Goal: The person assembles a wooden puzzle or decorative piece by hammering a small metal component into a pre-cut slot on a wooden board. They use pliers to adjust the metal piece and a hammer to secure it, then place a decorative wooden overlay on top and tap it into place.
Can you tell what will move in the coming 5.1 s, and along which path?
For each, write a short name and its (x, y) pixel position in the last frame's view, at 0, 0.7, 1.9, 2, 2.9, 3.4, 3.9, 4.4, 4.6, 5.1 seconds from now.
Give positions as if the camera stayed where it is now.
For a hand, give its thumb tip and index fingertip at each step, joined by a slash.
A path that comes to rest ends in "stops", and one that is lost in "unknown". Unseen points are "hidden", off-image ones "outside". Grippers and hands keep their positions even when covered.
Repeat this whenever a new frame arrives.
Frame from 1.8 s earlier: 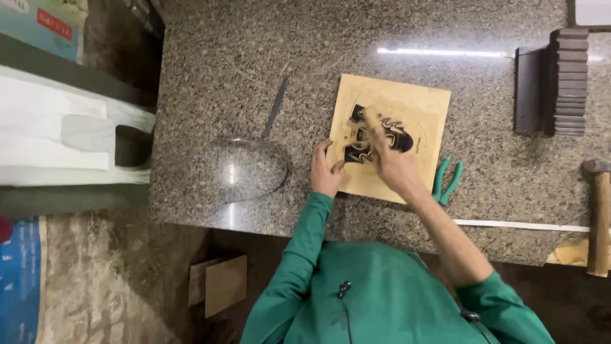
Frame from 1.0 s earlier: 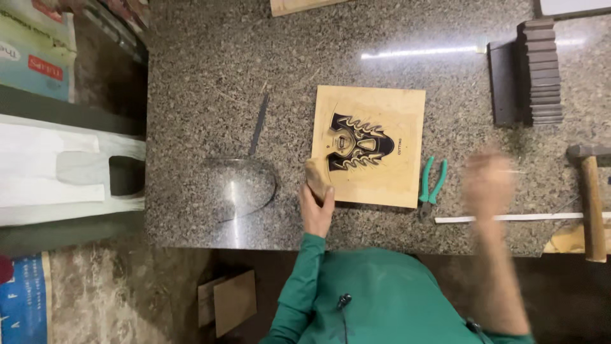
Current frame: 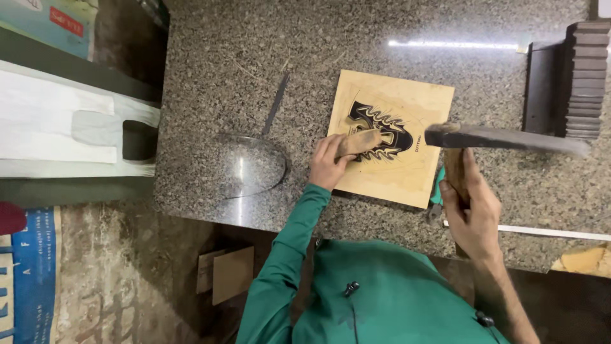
square wooden die board with black pattern: (390, 138) (390, 138) (390, 138) (390, 138) (390, 138) (390, 138) (384, 133) (381, 140) (378, 122) (357, 122)
small wooden block: (359, 143) (345, 139) (342, 135) (349, 131) (347, 151) (301, 112) (302, 66) stops
wooden-handled hammer: (458, 172) (372, 146) (377, 138) (394, 129) (375, 167) (486, 181) (499, 142) stops
curved steel strip: (286, 166) (286, 166) (286, 166) (286, 166) (286, 166) (286, 166) (278, 156) (351, 171) (351, 154) (341, 147)
left hand: (351, 155)/(341, 133) (349, 152)/(338, 127) (351, 148)/(335, 131) (353, 149)/(337, 132) (347, 164)/(333, 148) (304, 119)/(286, 111) (280, 160)/(273, 158) (346, 174)/(349, 168) (347, 166)/(352, 158) (345, 158)/(345, 148)
right hand: (445, 184)/(468, 152) (384, 172)/(380, 147) (385, 160)/(381, 129) (400, 155)/(400, 121) (379, 180)/(378, 153) (479, 170)/(488, 147) (408, 183)/(427, 157) (375, 198)/(399, 188) (390, 178)/(397, 170) outside/(604, 286)

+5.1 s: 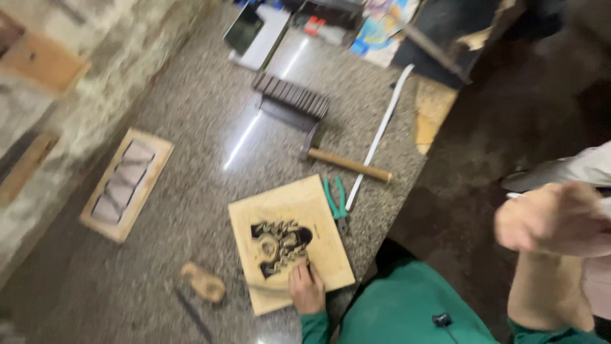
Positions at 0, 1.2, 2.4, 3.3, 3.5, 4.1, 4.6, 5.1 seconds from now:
square wooden die board with black pattern: (290, 243) (294, 217) (299, 228) stops
small wooden block: (203, 283) (203, 283) (340, 239) (370, 178) (367, 171) (306, 180) (302, 182) (313, 192)
curved steel strip: (301, 272) (333, 253) (314, 293) (341, 238) (342, 242) (344, 245) (340, 248) (337, 240)
green-handled pliers: (337, 204) (369, 215) (371, 221) stops
left hand: (312, 267)/(305, 262) (339, 261)/(331, 238) (356, 259)/(332, 242) (323, 212)/(314, 205) (325, 214)/(315, 208) (329, 217)/(319, 210) (326, 220)/(315, 212) (328, 225)/(320, 219)
right hand: (541, 197)/(469, 180) (363, 205)/(356, 192) (348, 240)/(346, 217) (371, 186)/(356, 175) (370, 180)/(353, 167) (316, 183)/(298, 172) (321, 189)/(305, 180) (331, 197)/(311, 192)

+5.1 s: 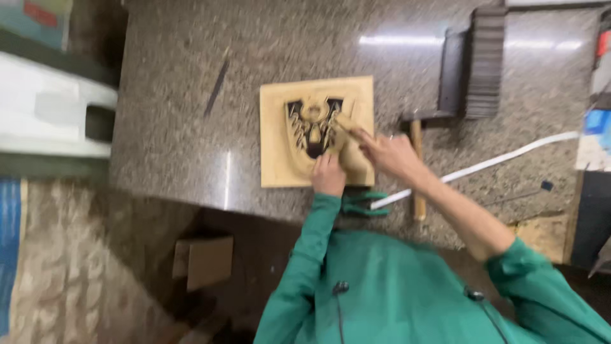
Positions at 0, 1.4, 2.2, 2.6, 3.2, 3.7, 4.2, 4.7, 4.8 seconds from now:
square wooden die board with black pattern: (317, 132) (309, 117) (311, 124) (302, 119) (306, 124) (305, 124) (305, 124) (314, 137) (325, 135)
small wooden block: (353, 129) (335, 152) (331, 154) (332, 185) (325, 170) (331, 162) (313, 160) (328, 170) (321, 173)
curved steel strip: (315, 176) (323, 156) (326, 157) (330, 147) (341, 156) (338, 154) (347, 158) (367, 159) (367, 159)
left hand: (335, 164)/(337, 155) (307, 156)/(315, 148) (304, 153)/(309, 148) (304, 148)/(315, 140) (301, 150)/(308, 148) (298, 151)/(306, 147) (294, 149)/(303, 146) (290, 154)/(296, 137) (285, 152)/(289, 131)
right hand: (360, 151)/(354, 129) (318, 177)/(332, 159) (307, 179)/(325, 162) (313, 198)/(340, 188) (306, 178)/(323, 166) (303, 175)/(317, 163) (304, 175)/(316, 161) (303, 179)/(320, 164) (301, 178)/(315, 161)

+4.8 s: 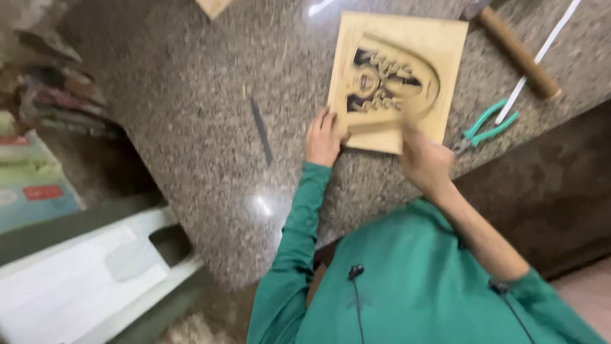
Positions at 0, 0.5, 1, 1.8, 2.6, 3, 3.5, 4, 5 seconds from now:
square wooden die board with black pattern: (396, 83) (398, 77) (398, 77) (398, 77) (397, 58) (391, 52) (394, 59) (366, 67) (366, 67)
small wooden block: (411, 126) (381, 105) (397, 101) (496, 54) (445, 55) (450, 29) (410, 2) (479, 23) (361, 112)
left hand: (347, 139)/(337, 116) (348, 133)/(336, 116) (346, 130)/(334, 114) (343, 132)/(336, 118) (344, 130)/(334, 112) (395, 128)/(386, 99) (393, 132)/(388, 98) (397, 131)/(386, 96) (335, 158)/(318, 143)
right hand: (399, 145)/(407, 117) (381, 135)/(386, 106) (392, 136)/(393, 106) (466, 93)/(481, 63) (457, 80)/(461, 50) (457, 51)/(464, 19) (411, 34)/outside (465, 66)/(466, 38) (379, 135)/(368, 109)

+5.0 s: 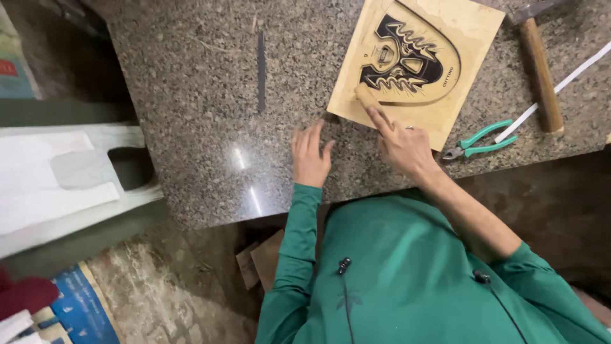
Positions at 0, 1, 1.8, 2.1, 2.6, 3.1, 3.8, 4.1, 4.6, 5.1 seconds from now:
small wooden block: (371, 105) (451, 105) (458, 101) (461, 101) (462, 105) (460, 105) (462, 58) (446, 70) (436, 76) (436, 76)
left hand: (329, 141)/(318, 121) (318, 92)/(314, 78) (319, 92)/(314, 79) (320, 91)/(313, 79) (321, 93)/(316, 81) (322, 95)/(316, 82) (330, 86)/(322, 75) (316, 96)/(310, 87) (298, 95)/(299, 88) (303, 101)/(301, 93)
right hand: (381, 134)/(380, 105) (441, 113)/(460, 100) (450, 97)/(464, 95) (453, 98)/(468, 95) (453, 100)/(468, 98) (453, 105)/(467, 100) (468, 67)/(490, 52) (446, 88)/(473, 65) (453, 129)/(457, 119) (586, 102)/(590, 98)

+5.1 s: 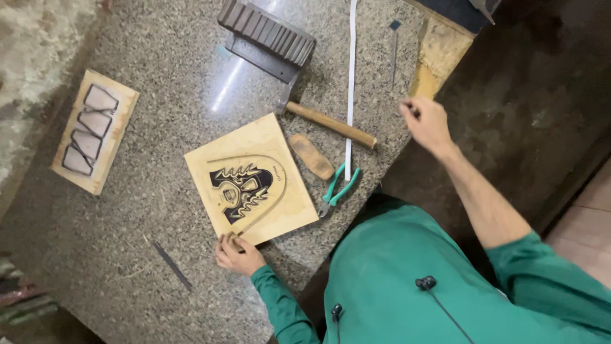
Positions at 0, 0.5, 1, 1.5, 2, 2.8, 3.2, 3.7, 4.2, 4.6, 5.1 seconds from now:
square wooden die board with black pattern: (251, 182) (251, 182) (251, 182) (230, 157) (216, 169) stops
thin metal scriber: (394, 61) (390, 60) (386, 86) (190, 195) (158, 210) (162, 208) (164, 208) (157, 202) (183, 179) (201, 170) (199, 168)
left hand: (236, 241)/(230, 237) (236, 235)/(225, 236) (236, 227)/(219, 225) (210, 218)/(196, 216) (205, 223)/(192, 220) (211, 224)/(199, 220) (212, 224)/(201, 220) (212, 222)/(205, 219) (214, 223)/(206, 220) (215, 223)/(206, 221) (216, 226)/(207, 224)
right hand: (400, 110)/(401, 105) (395, 75)/(395, 69) (389, 90)/(393, 79) (235, 191)/(222, 189) (217, 208)/(204, 211) (226, 206)/(206, 211) (228, 208)/(208, 211) (223, 202)/(204, 205) (238, 180)/(226, 183) (252, 171)/(239, 173) (252, 170)/(241, 171)

